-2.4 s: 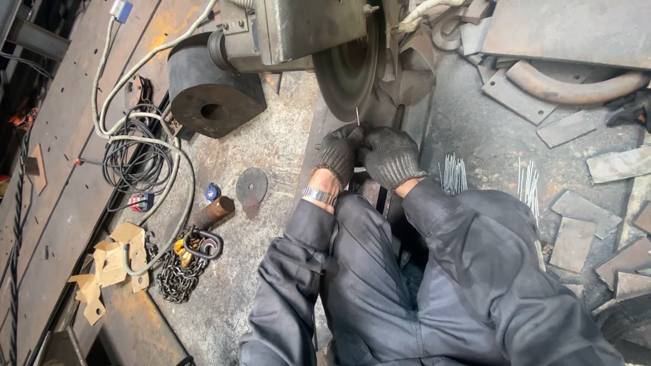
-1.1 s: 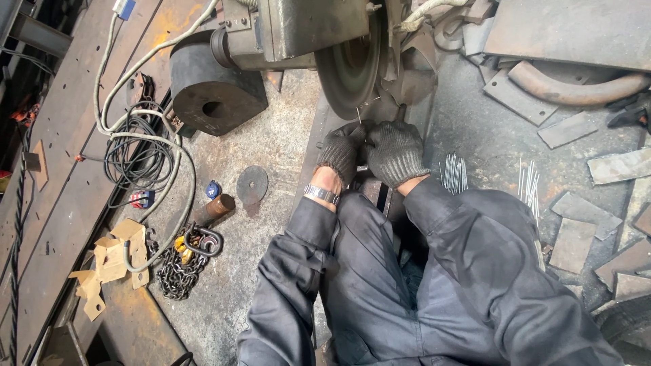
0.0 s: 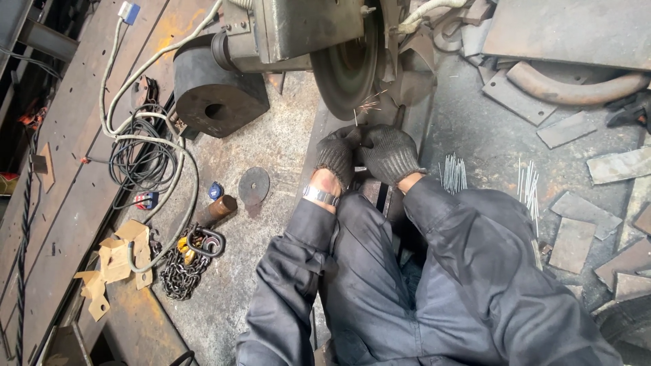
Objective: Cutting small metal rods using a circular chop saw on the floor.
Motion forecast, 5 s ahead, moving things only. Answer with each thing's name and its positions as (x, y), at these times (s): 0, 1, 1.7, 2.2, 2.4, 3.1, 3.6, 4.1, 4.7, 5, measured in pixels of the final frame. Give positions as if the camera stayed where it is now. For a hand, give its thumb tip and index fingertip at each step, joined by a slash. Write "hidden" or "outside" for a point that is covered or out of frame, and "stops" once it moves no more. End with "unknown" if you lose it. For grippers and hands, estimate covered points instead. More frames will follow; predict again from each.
thin silver metal rod: (356, 120) (356, 122) (357, 123) (356, 122) (357, 122) (353, 122) (350, 161) (375, 199) (371, 166) (376, 146)
left hand: (362, 130)/(359, 127) (365, 132)/(362, 129) (360, 134)/(356, 131) (358, 134)/(357, 131) (358, 132)/(357, 129) (357, 133)/(353, 130) (359, 174)/(355, 158) (371, 220)/(370, 196) (366, 173)/(370, 161) (377, 161)/(379, 149)
right hand: (360, 148)/(367, 151) (361, 150)/(367, 153) (360, 152)/(368, 154) (360, 149)/(367, 152) (357, 148)/(366, 151) (357, 148)/(364, 152) (357, 187)/(357, 187) (390, 230)/(382, 226) (374, 192)/(381, 194) (379, 170)/(383, 167)

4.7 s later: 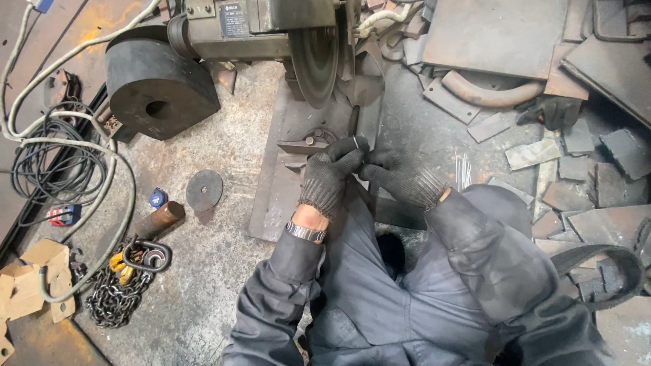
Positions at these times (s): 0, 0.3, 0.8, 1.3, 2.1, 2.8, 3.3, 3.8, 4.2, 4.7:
thin silver metal rod: (357, 145) (358, 129) (350, 112) (345, 109) (346, 109) (346, 108) hidden hidden hidden hidden
left hand: (356, 150)/(357, 140) (363, 141)/(361, 132) (358, 119)/(355, 116) (345, 124)/(341, 118) (349, 121)/(347, 117) (354, 119)/(347, 116) (357, 158)/(344, 136) (343, 170)/(344, 174) (336, 167)/(337, 172) (339, 162)/(340, 164)
right hand: (361, 171)/(365, 174) (361, 152)/(363, 151) (357, 133)/(359, 134) (352, 133)/(359, 138) (352, 129)/(363, 132) (348, 132)/(358, 136) (488, 90)/(485, 91) (450, 165)/(453, 175) (451, 169)/(449, 163) (482, 180)/(483, 172)

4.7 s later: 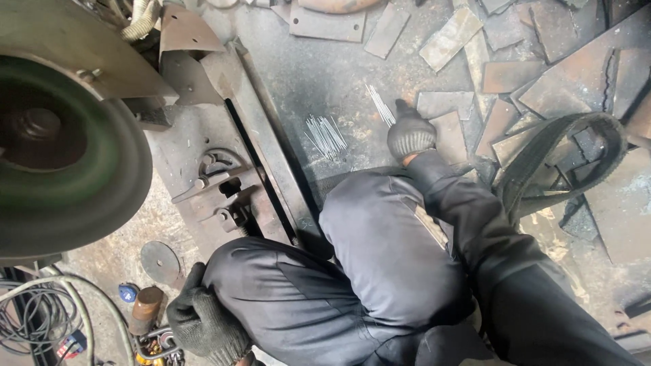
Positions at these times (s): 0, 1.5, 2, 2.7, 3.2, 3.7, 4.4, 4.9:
thin silver metal rod: hidden (200, 319) (184, 235) (170, 214) (178, 207) (173, 217) (171, 217) (166, 222)
left hand: (194, 294)/(201, 287) (182, 325)/(185, 298) (208, 244)/(211, 229) (188, 222)/(182, 208) (194, 214)/(192, 200) (193, 225)/(187, 209) (188, 220)/(187, 207) (185, 224)/(182, 212)
right hand: (400, 121)/(399, 105) (219, 342)/(229, 319) (220, 255)/(220, 244) (196, 242)/(217, 231) (202, 233)/(217, 223) (199, 247)/(219, 237) (199, 243)/(215, 237) (194, 259)/(211, 246)

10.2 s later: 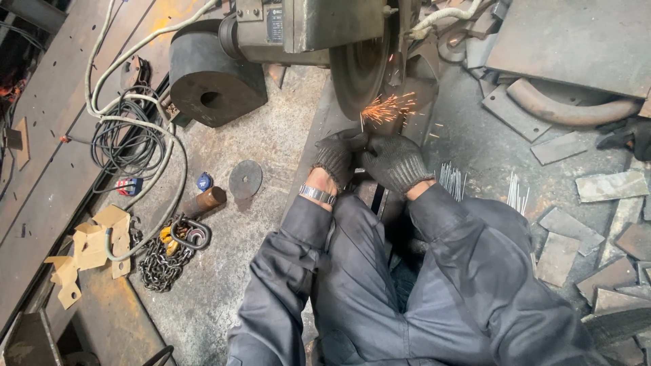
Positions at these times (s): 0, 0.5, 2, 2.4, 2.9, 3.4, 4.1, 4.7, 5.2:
thin silver metal rod: (362, 124) (357, 125) (356, 155) (367, 170) (381, 149) (380, 143) (374, 126) stops
left hand: (368, 135)/(363, 130) (367, 136)/(362, 133) (358, 171)/(353, 159) (363, 182)/(357, 169) (382, 164)/(372, 147) (381, 144)/(378, 141) (379, 139)/(380, 135) (376, 145)/(379, 140) (368, 136)/(375, 132)
right hand: (361, 153)/(375, 157) (358, 153)/(368, 159) (380, 183)/(373, 165) (377, 171)/(397, 123) (391, 163)/(392, 149) (385, 166)/(390, 160) (375, 154)/(384, 159) (371, 158)/(383, 163) (372, 152)/(381, 157)

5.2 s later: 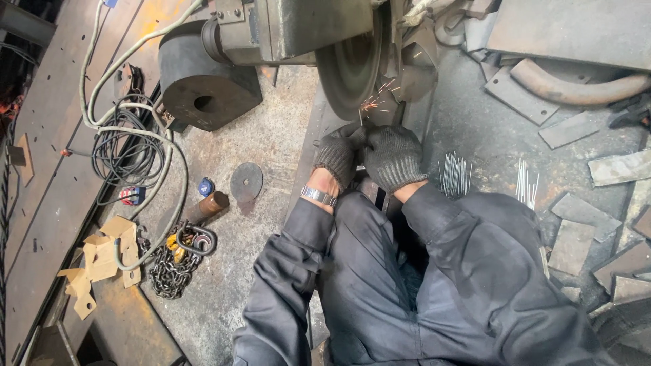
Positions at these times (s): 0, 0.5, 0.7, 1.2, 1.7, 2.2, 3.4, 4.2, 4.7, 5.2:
thin silver metal rod: (361, 119) (358, 120) (358, 121) (361, 119) (356, 123) (358, 119) (359, 117) (358, 115) (354, 122) (386, 132)
left hand: (359, 128)/(366, 124) (364, 130)/(360, 127) (366, 132)/(364, 130) (367, 130)/(367, 126) (362, 133)/(358, 127) (362, 128)/(364, 127) (365, 129)/(360, 126) (367, 124)/(361, 122) (363, 134)/(359, 130) (384, 141)/(388, 136)
right hand: (363, 145)/(373, 149) (358, 150)/(369, 151) (359, 149)/(370, 151) (365, 145)/(374, 149) (356, 153)/(368, 153) (368, 143)/(377, 151) (357, 146)/(357, 146) (360, 145)/(373, 149) (355, 149)/(362, 153) (379, 162)/(388, 172)

